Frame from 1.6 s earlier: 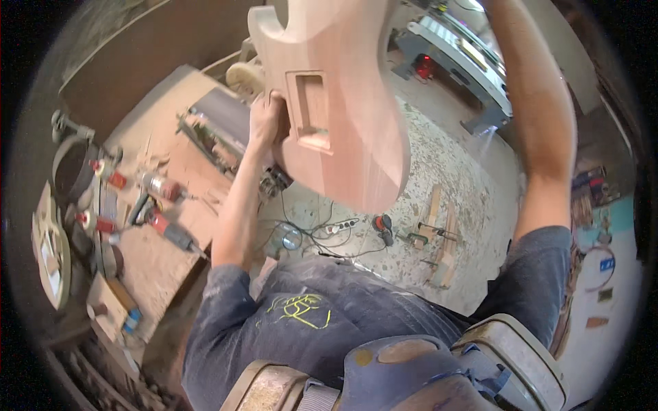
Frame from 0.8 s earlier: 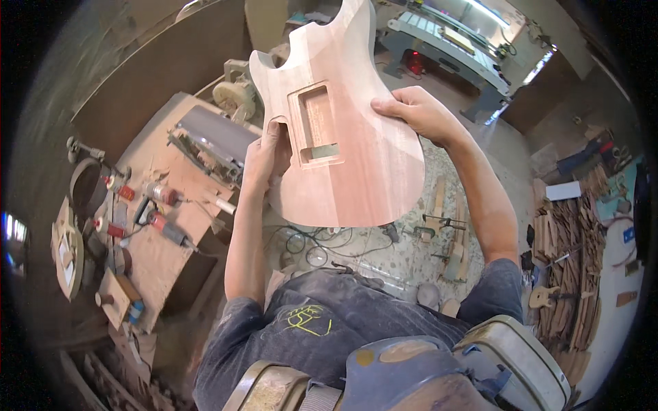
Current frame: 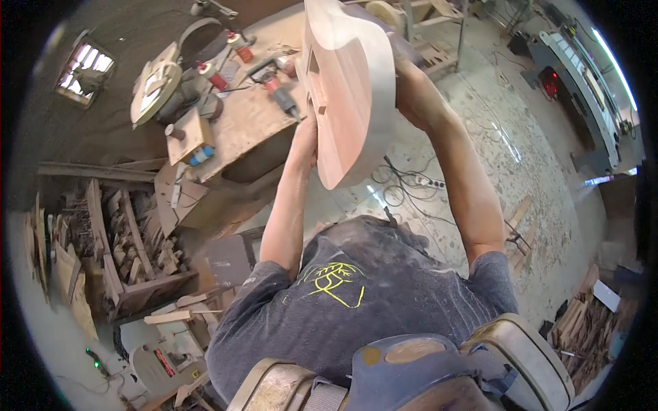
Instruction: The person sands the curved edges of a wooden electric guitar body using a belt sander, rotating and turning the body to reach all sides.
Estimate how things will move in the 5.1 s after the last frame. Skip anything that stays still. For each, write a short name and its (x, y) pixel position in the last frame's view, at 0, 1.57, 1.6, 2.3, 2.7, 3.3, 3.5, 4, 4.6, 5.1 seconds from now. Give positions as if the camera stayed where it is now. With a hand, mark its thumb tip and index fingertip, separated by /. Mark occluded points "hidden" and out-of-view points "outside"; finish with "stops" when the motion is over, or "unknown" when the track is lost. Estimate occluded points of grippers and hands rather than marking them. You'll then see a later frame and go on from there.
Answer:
wooden electric guitar body: (344, 87) (252, 72) (251, 69) outside (417, 1) (398, 4) outside stops
left hand: (309, 103)/(334, 111) (275, 108)/(310, 106) (275, 102)/(311, 100) outside outside outside outside outside outside outside
right hand: (388, 35)/(349, 50) (328, 115)/(320, 117) (323, 122)/(309, 124) (426, 67)/(434, 50) (423, 57)/(439, 46) (401, 47)/(417, 40) (392, 40)/(407, 34) (397, 42)/(414, 37) (404, 40)/(419, 35) (390, 43)/(404, 40)

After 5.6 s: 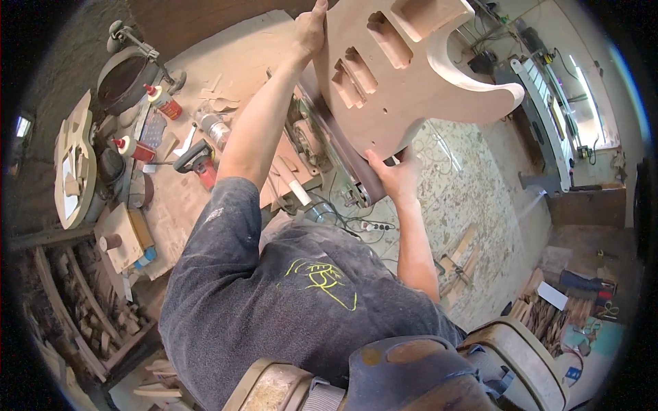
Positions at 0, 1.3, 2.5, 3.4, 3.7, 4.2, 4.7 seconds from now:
left hand: (316, 3)/(338, 8) (310, 15)/(337, 18) outside/(334, 5) outside/(328, 12) (318, 14)/(341, 25) (309, 41)/(331, 47) (308, 4)/(333, 14)
right hand: (368, 152)/(386, 141) (376, 163)/(398, 146) (362, 149)/(384, 138) (364, 150)/(383, 136) (382, 166)/(402, 150) (414, 177)/(435, 161) (372, 160)/(392, 148)

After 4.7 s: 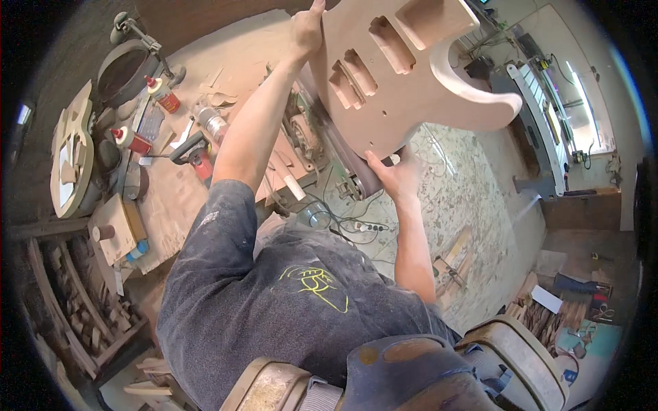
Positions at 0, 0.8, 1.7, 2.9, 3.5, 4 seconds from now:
wooden electric guitar body: (380, 74) (386, 75) (452, 101) (456, 92) (397, 81) (387, 72)
left hand: (310, 1)/(334, 13) (323, 9)/(338, 19) (386, 69)/(404, 84) (392, 48)/(383, 62) (338, 18)/(337, 39) (327, 16)/(331, 35)
right hand: (368, 154)/(388, 143) (376, 162)/(397, 148) (537, 107)/(519, 98) (524, 164)/(510, 138) (380, 168)/(402, 155) (374, 162)/(398, 151)

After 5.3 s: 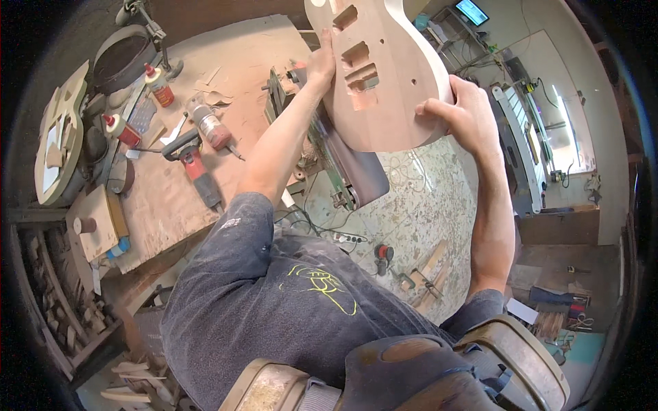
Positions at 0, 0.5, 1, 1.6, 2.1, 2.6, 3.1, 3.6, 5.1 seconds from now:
wooden electric guitar body: (376, 64) (394, 68) (395, 83) (389, 81) (388, 85) (389, 85) (389, 90) (384, 85) (448, 120)
left hand: (319, 31)/(330, 50) (354, 11)/(350, 27) (380, 23)/(366, 31) (369, 17)/(361, 25) (371, 13)/(366, 25) (374, 16)/(366, 24) (354, 16)/(356, 30) (375, 17)/(368, 20) (434, 68)/(454, 99)
right hand: (423, 105)/(436, 96) (396, 161)/(412, 147) (373, 165)/(392, 155) (370, 166)/(390, 158) (365, 166)/(385, 156) (361, 162)/(382, 155) (372, 175)/(392, 170) (353, 160)/(373, 151) (524, 145)/(486, 130)

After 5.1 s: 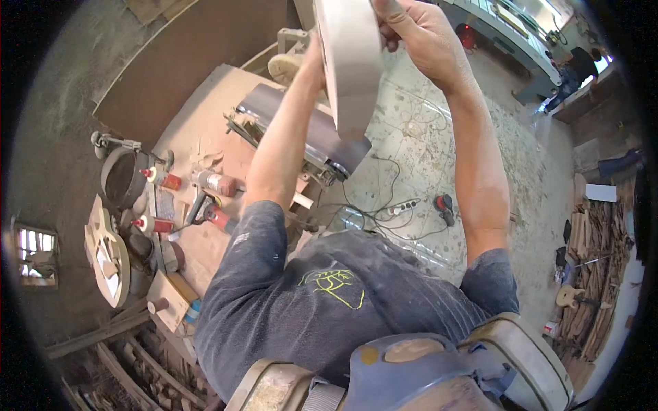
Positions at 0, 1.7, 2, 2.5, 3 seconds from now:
wooden electric guitar body: (347, 51) (310, 60) (314, 63) (312, 63) (291, 67)
left hand: (317, 21)/(360, 28) (233, 46)/(252, 47) (238, 46)/(262, 38) (239, 56)/(263, 44) (235, 79)/(268, 63)
right hand: (378, 8)/(361, 31) (330, 128)/(347, 106) (340, 132)/(358, 111) (353, 132)/(372, 108) (311, 71)/(326, 40)

